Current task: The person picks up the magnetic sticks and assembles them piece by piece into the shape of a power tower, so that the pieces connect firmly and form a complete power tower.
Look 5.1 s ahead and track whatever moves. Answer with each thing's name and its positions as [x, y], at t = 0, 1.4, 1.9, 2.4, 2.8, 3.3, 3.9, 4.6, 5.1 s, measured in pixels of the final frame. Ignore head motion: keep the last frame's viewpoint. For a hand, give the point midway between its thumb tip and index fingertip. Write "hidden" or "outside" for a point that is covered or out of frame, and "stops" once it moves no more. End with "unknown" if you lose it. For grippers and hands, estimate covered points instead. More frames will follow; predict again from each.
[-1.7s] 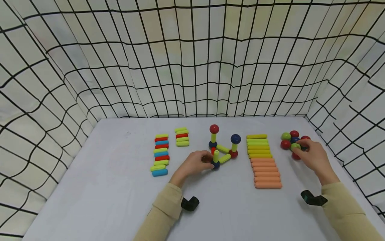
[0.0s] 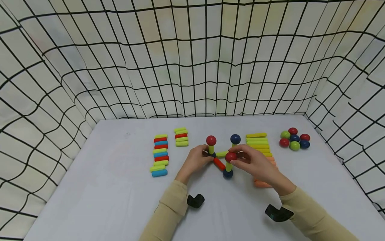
magnetic stick-and-ball tower: [223, 157] [221, 156] [221, 155] [221, 155] [221, 155] [220, 155] [220, 149] stops
red magnetic ball: [230, 157] [226, 156] [226, 156] [226, 156] [226, 156] [226, 157] [234, 141] [230, 132] [230, 132]
long orange magnetic stick: [262, 185] [267, 187] [242, 164] [232, 156] [230, 151] [229, 149] [223, 142] [219, 142] [219, 142]
left hand: [205, 154] [198, 136] [201, 138] unknown
right hand: [222, 157] [256, 188] [233, 160] [224, 151] [223, 150] [222, 165] [227, 152] [253, 162] [258, 181]

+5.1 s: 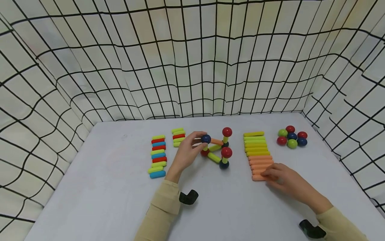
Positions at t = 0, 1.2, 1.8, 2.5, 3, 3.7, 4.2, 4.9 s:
red magnetic ball: [227, 132] [227, 132] [227, 132] [227, 129] [225, 129] [206, 135] [206, 136] [205, 138]
long orange magnetic stick: [217, 142] [217, 142] [217, 142] [217, 141] [216, 143] [217, 148] stops
long orange magnetic stick: [263, 178] [232, 152] [228, 144] [226, 141] [226, 141] [217, 139] [218, 139] [215, 141]
left hand: [199, 139] [199, 139] [199, 138] [199, 139] [197, 150] [204, 158] [198, 139] [200, 138]
right hand: [256, 180] [223, 147] [223, 146] [221, 145] [221, 160] [228, 147] [258, 165] [256, 176]

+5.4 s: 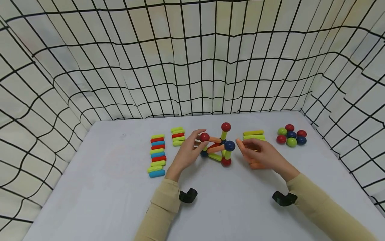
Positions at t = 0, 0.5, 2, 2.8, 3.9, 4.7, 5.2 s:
red magnetic ball: [205, 137] [204, 137] [205, 134] [212, 129] [209, 131] [215, 127] [223, 127]
long orange magnetic stick: [215, 149] [216, 148] [214, 148] hidden hidden hidden [213, 140]
long orange magnetic stick: [244, 151] [228, 139] [227, 139] [223, 152] [221, 155] [218, 153] [211, 150]
short lime magnetic stick: [179, 144] [179, 144] [179, 144] [185, 148] [210, 140] [211, 136] [212, 132]
left hand: [200, 136] [200, 137] [198, 152] [177, 147] [199, 141] [201, 141] [192, 135]
right hand: [234, 147] [221, 140] [220, 141] [222, 152] [220, 155] [221, 157] [219, 154]

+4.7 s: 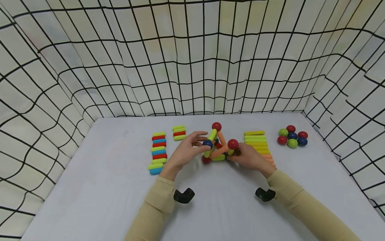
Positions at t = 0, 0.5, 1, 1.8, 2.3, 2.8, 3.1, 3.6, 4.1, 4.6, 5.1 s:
red magnetic ball: [217, 127] [224, 127] [228, 130] [233, 131] stops
long orange magnetic stick: hidden [213, 139] [215, 138] [219, 136] stops
long orange magnetic stick: [222, 139] [223, 138] [225, 141] [226, 146] [225, 146] stops
long orange magnetic stick: [219, 152] [212, 149] [210, 146] [211, 144] hidden hidden hidden hidden hidden hidden hidden
short lime magnetic stick: [212, 135] [213, 132] [217, 131] [221, 129] stops
short lime magnetic stick: [180, 138] hidden hidden [182, 141] [207, 139] [209, 138] [210, 137] [210, 135] stops
left hand: [201, 140] [193, 134] [194, 131] [176, 140] [198, 135] [198, 134] [199, 133] [199, 132] [199, 132] [201, 133] [204, 141]
right hand: [221, 156] [219, 153] [216, 138] [221, 139] [221, 141] [221, 141] [221, 141] [222, 142] [222, 142] stops

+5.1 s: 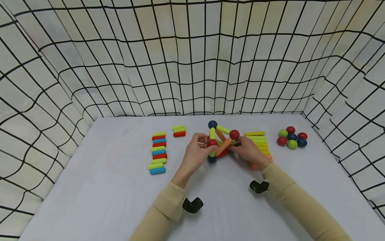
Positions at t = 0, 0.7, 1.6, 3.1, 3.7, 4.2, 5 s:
magnetic stick-and-ball tower: [220, 141] [215, 139] [215, 143] [215, 144] [215, 135] stops
red magnetic ball: [234, 135] [223, 142] [224, 146] [223, 149] [206, 136] [203, 133] [199, 133]
long orange magnetic stick: [223, 147] [212, 143] [212, 147] hidden hidden hidden hidden
short lime magnetic stick: [223, 130] [223, 132] [224, 136] [224, 137] [217, 133] [215, 133] [212, 135]
short lime magnetic stick: [212, 133] [213, 127] [213, 130] [214, 131] [219, 125] stops
short red magnetic stick: [179, 134] [181, 134] [199, 148] [213, 141] [208, 127] stops
left hand: [204, 141] [175, 134] [191, 147] [205, 141] [196, 135] [179, 143] [152, 172]
right hand: [221, 145] [221, 140] [217, 137] [217, 137] [217, 139] [217, 142] [211, 145]

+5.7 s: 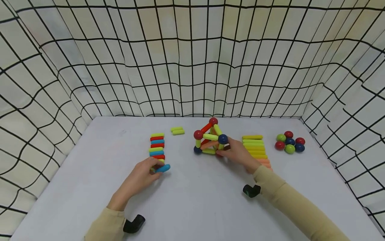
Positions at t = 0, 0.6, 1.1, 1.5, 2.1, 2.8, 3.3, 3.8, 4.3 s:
magnetic stick-and-ball tower: [210, 138] [209, 139] [209, 139] [211, 141] [212, 149] stops
red magnetic ball: [199, 135] [197, 137] [197, 137] [201, 142] [211, 155] stops
short lime magnetic stick: [211, 137] [209, 138] [209, 139] [214, 141] [220, 146] stops
short red magnetic stick: [206, 128] [204, 130] [205, 129] [207, 132] [206, 142] stops
short blue magnetic stick: [162, 169] [196, 128] [197, 127] [202, 132] [212, 145] stops
short lime magnetic stick: [178, 132] hidden hidden hidden [180, 132] [186, 134] [193, 123] [204, 124] [204, 125]
left hand: [157, 169] [187, 130] [190, 129] [177, 128] [170, 133] [178, 134] [187, 125] [196, 125] [192, 126]

